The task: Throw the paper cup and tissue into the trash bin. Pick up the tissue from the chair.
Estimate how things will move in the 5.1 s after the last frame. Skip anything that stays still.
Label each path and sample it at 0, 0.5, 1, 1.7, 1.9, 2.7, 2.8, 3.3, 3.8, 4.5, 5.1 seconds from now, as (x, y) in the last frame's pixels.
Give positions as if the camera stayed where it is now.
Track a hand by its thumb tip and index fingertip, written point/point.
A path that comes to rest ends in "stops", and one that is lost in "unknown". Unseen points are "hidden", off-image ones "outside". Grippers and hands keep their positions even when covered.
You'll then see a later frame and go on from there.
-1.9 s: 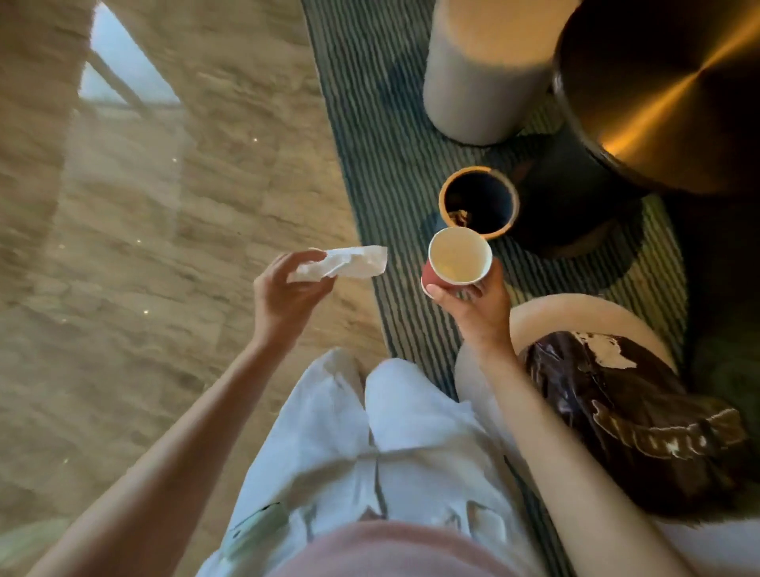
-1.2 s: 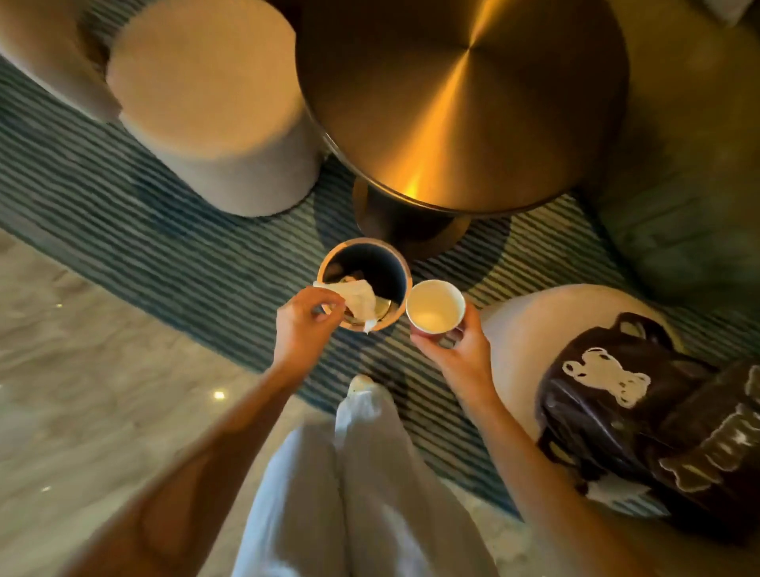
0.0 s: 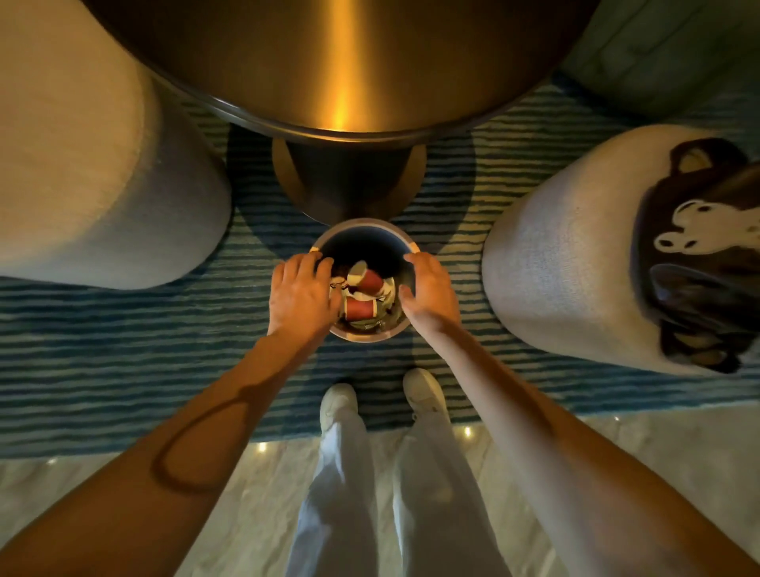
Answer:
left hand: (337, 285)/(324, 256) (568, 443)/(543, 373) outside outside outside outside outside outside outside outside outside
right hand: (400, 282)/(408, 249) (759, 566)/outside outside outside outside outside outside outside outside outside outside

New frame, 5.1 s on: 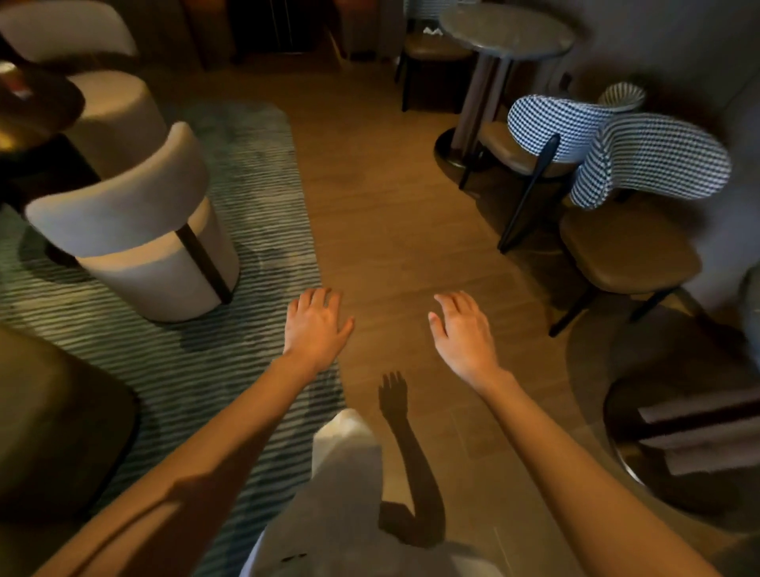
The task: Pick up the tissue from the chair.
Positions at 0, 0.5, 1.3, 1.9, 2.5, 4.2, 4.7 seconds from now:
left hand: (353, 319)/(337, 293) (368, 173)/(360, 160) (385, 74)/(376, 69) (387, 26)/(381, 23) (390, 1)/outside (417, 25)/(416, 24) (413, 27)/(411, 32)
right hand: (434, 313)/(439, 296) (430, 176)/(435, 171) (418, 68)/(419, 69) (415, 27)/(416, 29) (414, 1)/(414, 3) (430, 30)/(436, 29) (431, 38)/(431, 38)

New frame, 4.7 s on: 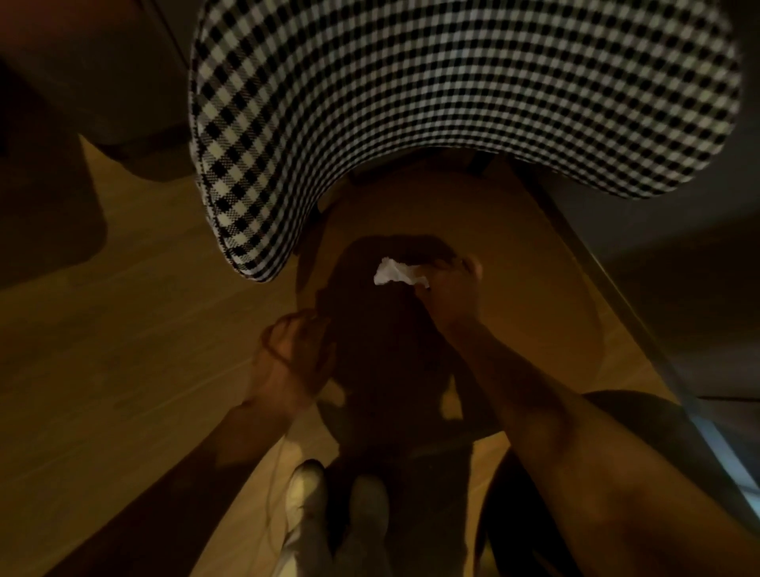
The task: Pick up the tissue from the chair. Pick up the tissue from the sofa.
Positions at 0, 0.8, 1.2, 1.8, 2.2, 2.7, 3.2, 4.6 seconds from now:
crumpled white tissue with bluish mark: (403, 272) hidden hidden outside outside outside outside outside

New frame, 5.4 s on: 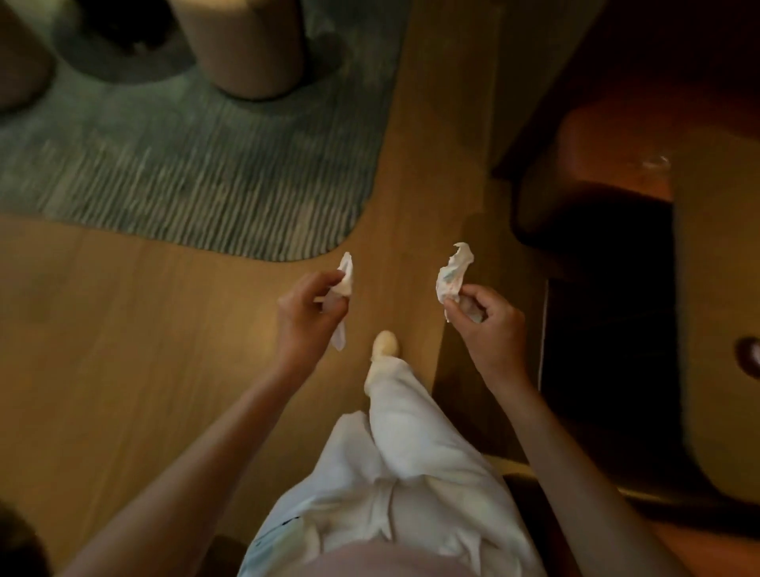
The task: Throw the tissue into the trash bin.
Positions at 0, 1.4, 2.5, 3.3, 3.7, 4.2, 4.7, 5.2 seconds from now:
crumpled white tissue with bluish mark: (454, 280) outside outside outside outside outside outside outside
twisted white tissue: (341, 296) outside outside outside outside outside outside outside
left hand: (341, 300)/(343, 278) outside outside outside outside outside outside outside
right hand: (445, 300)/(450, 293) outside outside outside outside outside outside outside

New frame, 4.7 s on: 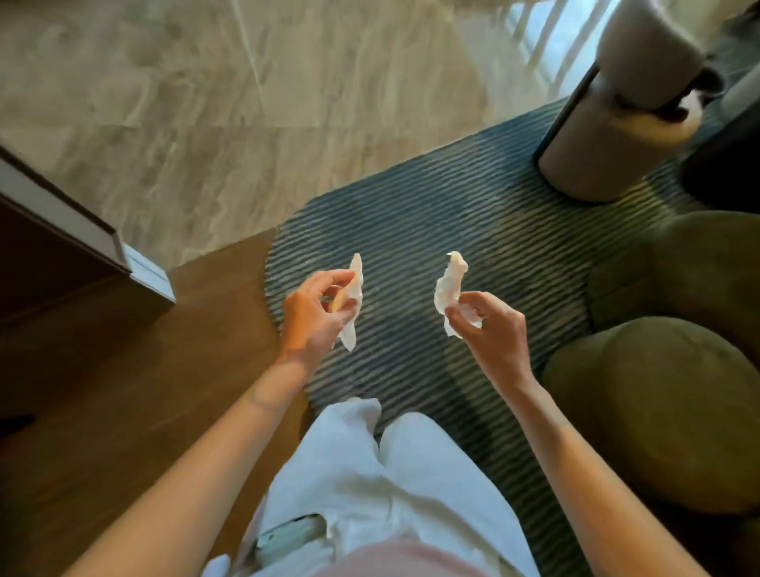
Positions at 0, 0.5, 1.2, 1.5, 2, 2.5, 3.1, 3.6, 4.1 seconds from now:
crumpled white tissue with bluish mark: (451, 293) (495, 79) outside outside outside outside outside outside outside
twisted white tissue: (350, 300) (425, 82) outside outside outside outside outside outside outside
left hand: (358, 302)/(353, 276) (435, 71)/(432, 60) outside outside outside outside outside outside outside
right hand: (448, 309)/(451, 302) (492, 88)/(496, 84) outside outside outside outside outside outside outside

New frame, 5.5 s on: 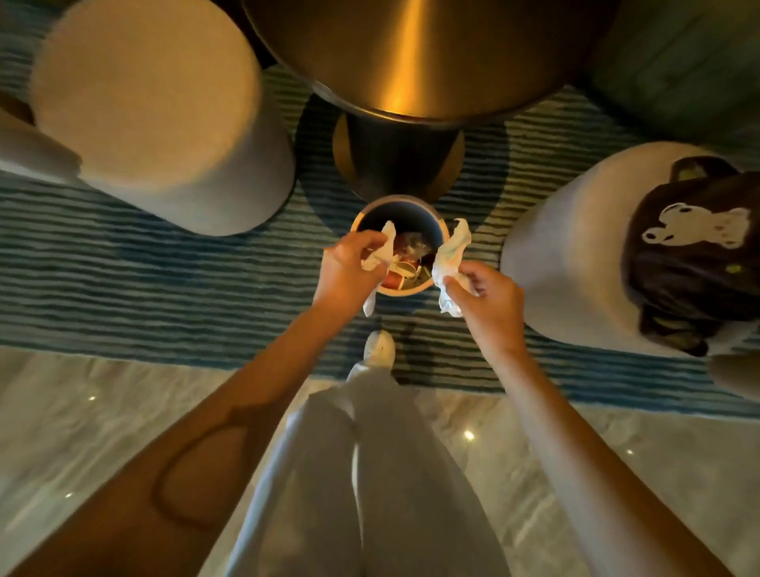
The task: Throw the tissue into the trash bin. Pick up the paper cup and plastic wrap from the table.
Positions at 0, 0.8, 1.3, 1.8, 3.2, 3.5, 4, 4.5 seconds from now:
crumpled white tissue with bluish mark: (451, 265) (419, 230) (410, 234) hidden hidden hidden hidden hidden
twisted white tissue: (379, 259) (389, 239) (389, 239) hidden hidden hidden hidden hidden
left hand: (384, 263)/(382, 237) (377, 236)/(380, 211) (374, 238)/(377, 207) (500, 423)/(515, 376) outside outside outside outside
right hand: (443, 279)/(448, 269) (407, 244)/(420, 238) (438, 251)/(456, 239) (596, 538)/(617, 515) outside outside outside outside

